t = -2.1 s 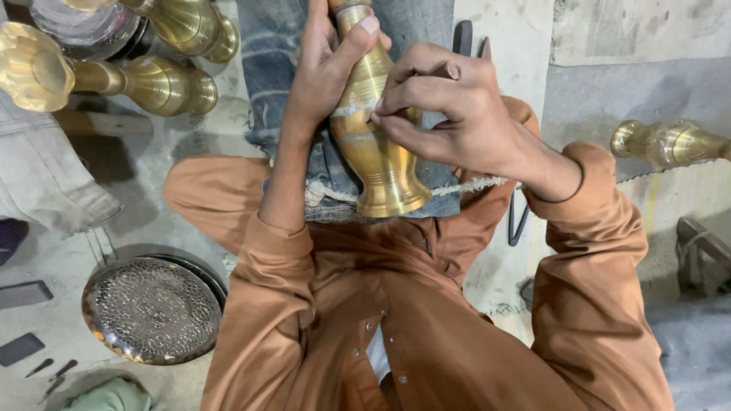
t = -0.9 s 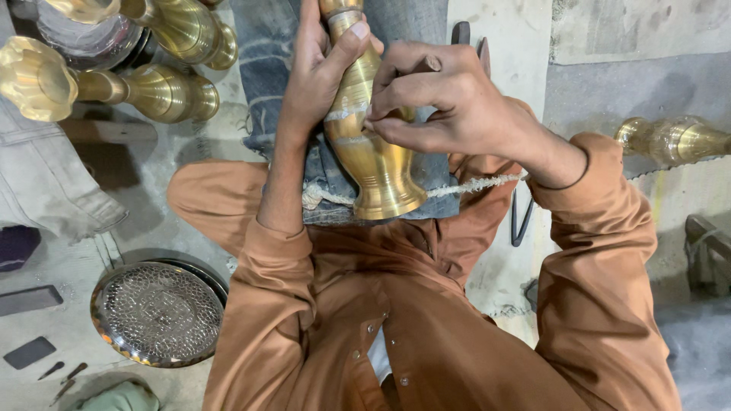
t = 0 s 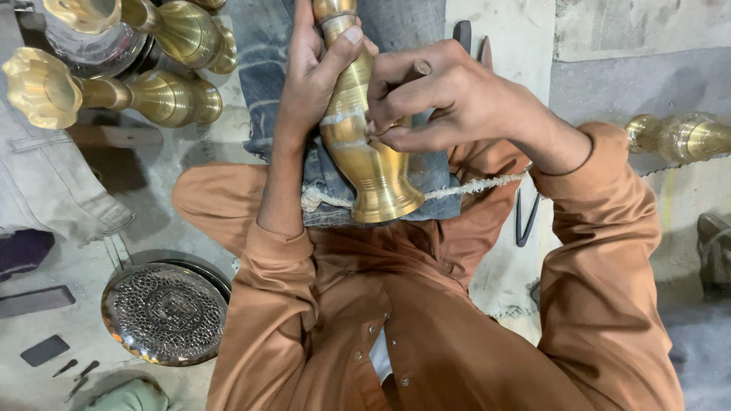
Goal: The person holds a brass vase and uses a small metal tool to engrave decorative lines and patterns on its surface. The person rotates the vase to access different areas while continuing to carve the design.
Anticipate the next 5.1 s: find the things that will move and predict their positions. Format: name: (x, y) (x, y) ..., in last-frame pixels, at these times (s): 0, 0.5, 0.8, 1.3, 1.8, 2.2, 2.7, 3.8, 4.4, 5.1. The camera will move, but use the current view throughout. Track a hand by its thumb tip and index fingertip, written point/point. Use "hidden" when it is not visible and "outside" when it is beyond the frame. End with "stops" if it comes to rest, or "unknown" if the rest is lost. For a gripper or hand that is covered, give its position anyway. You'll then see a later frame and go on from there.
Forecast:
small metal engraving tool: (396, 100) (401, 98) (400, 100) (404, 107) (395, 106) (393, 100) (391, 105) (389, 103) (392, 95) (431, 144)
left hand: (355, 35)/outside (355, 35)/outside (352, 36)/outside (359, 31)/outside (357, 34)/outside (355, 34)/outside (355, 29)/outside (352, 31)/outside (354, 29)/outside (329, 45)/(272, 2)
right hand: (388, 140)/(385, 127) (395, 141)/(393, 130) (397, 145)/(396, 132) (384, 136)/(377, 122) (375, 140)/(370, 125) (379, 137)/(371, 121) (373, 141)/(371, 126) (378, 143)/(371, 129) (392, 137)/(383, 128) (405, 149)/(420, 130)

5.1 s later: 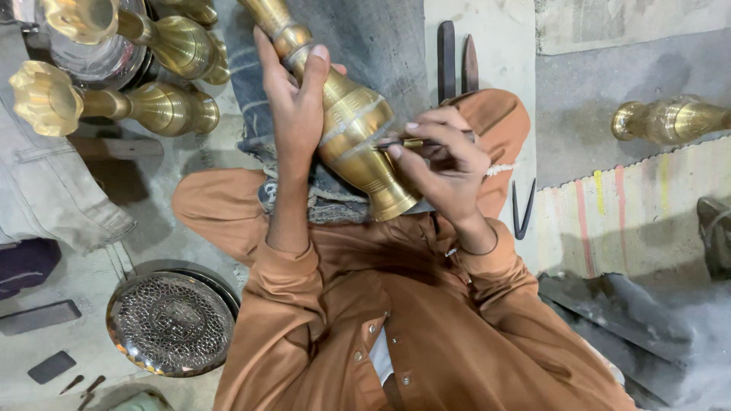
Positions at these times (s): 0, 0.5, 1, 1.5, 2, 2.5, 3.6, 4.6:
right hand: (398, 148)/(411, 128) (383, 138)/(395, 126) (384, 133)/(396, 125) (385, 136)/(395, 130) (384, 137)/(393, 133) (383, 143)/(392, 139) (384, 150)/(393, 144) (387, 147)/(397, 134)

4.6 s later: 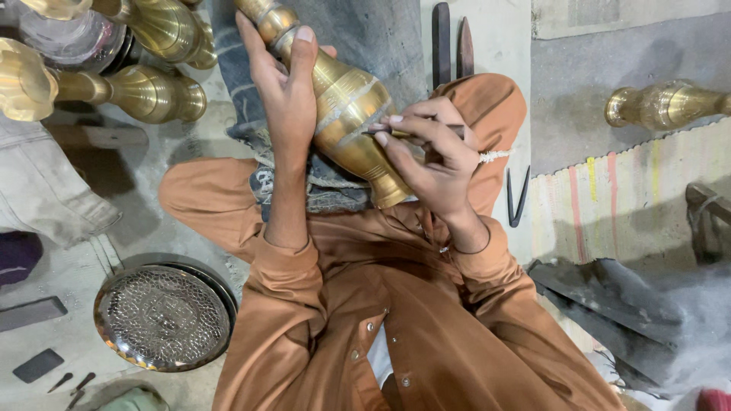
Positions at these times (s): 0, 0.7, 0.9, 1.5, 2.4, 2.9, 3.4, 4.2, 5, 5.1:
brass vase: (343, 103) (341, 104) (341, 105) (341, 105) (344, 105) (344, 106) (342, 117) (342, 119) (339, 112) (339, 112)
small metal engraving tool: (415, 131) (414, 136) (414, 131) (414, 142) (414, 159) (456, 112) (396, 102) (389, 106) (390, 90) (404, 85)
left hand: (304, 36)/outside (301, 40)/(245, 1) (302, 39)/outside (302, 39)/(244, 3) (303, 38)/outside (321, 22)/outside (329, 27)/(320, 12) (323, 32)/(319, 15) (321, 25)/(312, 1) (323, 21)/outside
right hand: (381, 134)/(392, 121) (378, 134)/(387, 129) (380, 130)/(391, 124) (378, 141)/(386, 138) (374, 161)/(379, 156) (429, 122)/(440, 111) (374, 135)/(370, 125) (368, 138)/(364, 127) (378, 123)/(375, 112) (386, 115)/(385, 106)

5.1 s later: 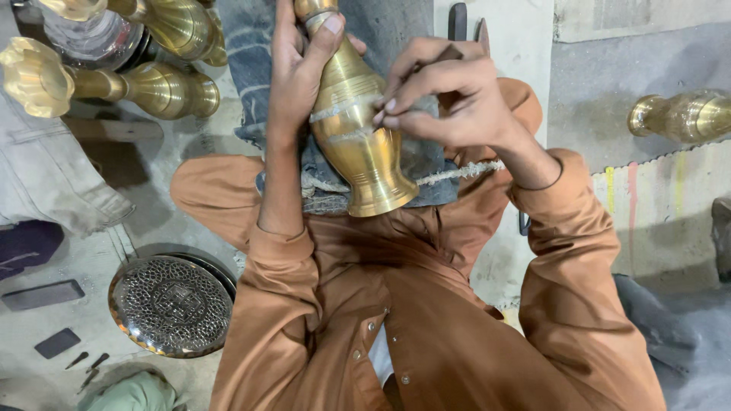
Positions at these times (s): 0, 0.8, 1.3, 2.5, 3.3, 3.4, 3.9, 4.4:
brass vase: (351, 111) (353, 90) (355, 91) (385, 88) (391, 92) (390, 93) (387, 97) (381, 97)
small metal engraving tool: (416, 88) (437, 159) (432, 154) (421, 98) (420, 97) (420, 97) (416, 99) (412, 93)
left hand: (337, 19)/outside (322, 2)/outside (327, 14)/outside outside outside/(375, 0) outside outside outside
right hand: (396, 118)/(395, 108) (420, 174)/(406, 154) (421, 169)/(405, 149) (395, 118)/(390, 103) (389, 110)/(399, 110) (389, 110)/(398, 108) (388, 115)/(392, 110) (392, 122)/(401, 117)

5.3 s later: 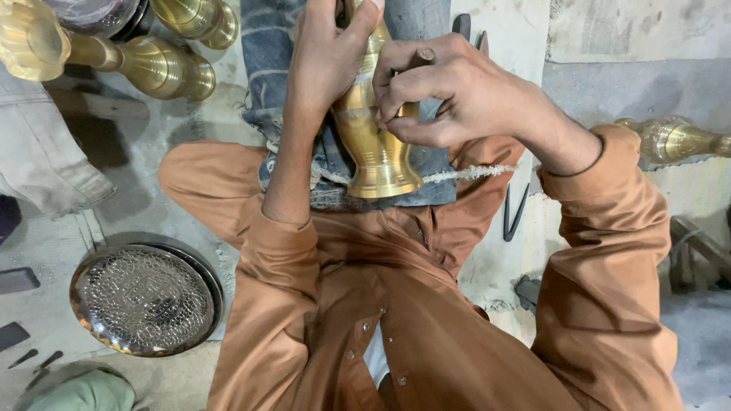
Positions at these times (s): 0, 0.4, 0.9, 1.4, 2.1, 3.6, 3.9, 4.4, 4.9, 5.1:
small metal engraving tool: (403, 87) (398, 87) (395, 90) (420, 115) (418, 110) (418, 98) (418, 94) (417, 94) (419, 87) (413, 92)
left hand: outside/(357, 4) outside/(350, 5) outside/(350, 9) outside/(350, 9) outside/(344, 6) outside/(350, 9) (374, 0)/(367, 9) outside/(372, 6) (377, 1)/(371, 11) (376, 1)/(366, 14)
right hand: (389, 126)/(393, 117) (387, 126)/(385, 117) (386, 120)/(386, 112) (393, 131)/(396, 121) (389, 133)/(391, 123) (392, 114)/(388, 93) (387, 119)/(387, 106) stops

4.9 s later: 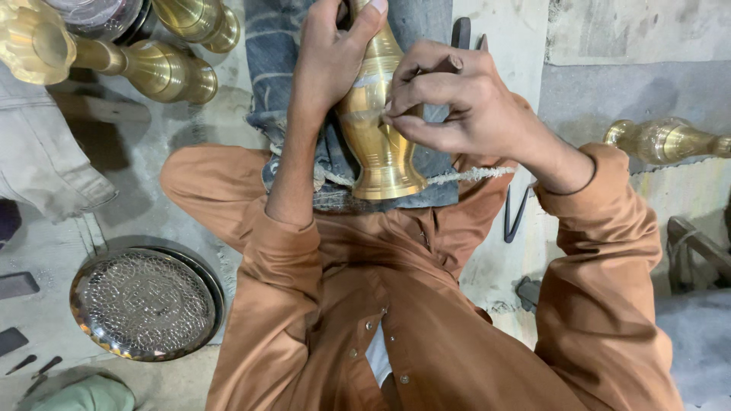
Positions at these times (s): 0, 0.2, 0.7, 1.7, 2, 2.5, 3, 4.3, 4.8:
brass vase: (376, 100) (373, 100) (367, 103) (360, 104) (358, 103) (361, 102) (361, 101) (365, 105) (371, 104)
small metal engraving tool: (420, 90) (415, 95) (405, 93) (393, 87) (390, 87) (427, 119) (426, 116) (440, 125) (422, 130)
left hand: (378, 6)/(372, 15) (377, 5)/(367, 18) (369, 9)/(361, 15) (362, 7)/(354, 13) (358, 9)/(350, 16) (359, 4)/(351, 19) (358, 3)/(348, 19) (344, 23)/outside (352, 18)/outside
right hand: (393, 120)/(390, 109) (387, 121)/(390, 110) (389, 125)/(386, 114) (386, 124)/(381, 118) (388, 124)/(382, 119) (395, 129)/(401, 123) (392, 127)/(400, 119) (412, 128)/(438, 103) (387, 129)/(402, 123)

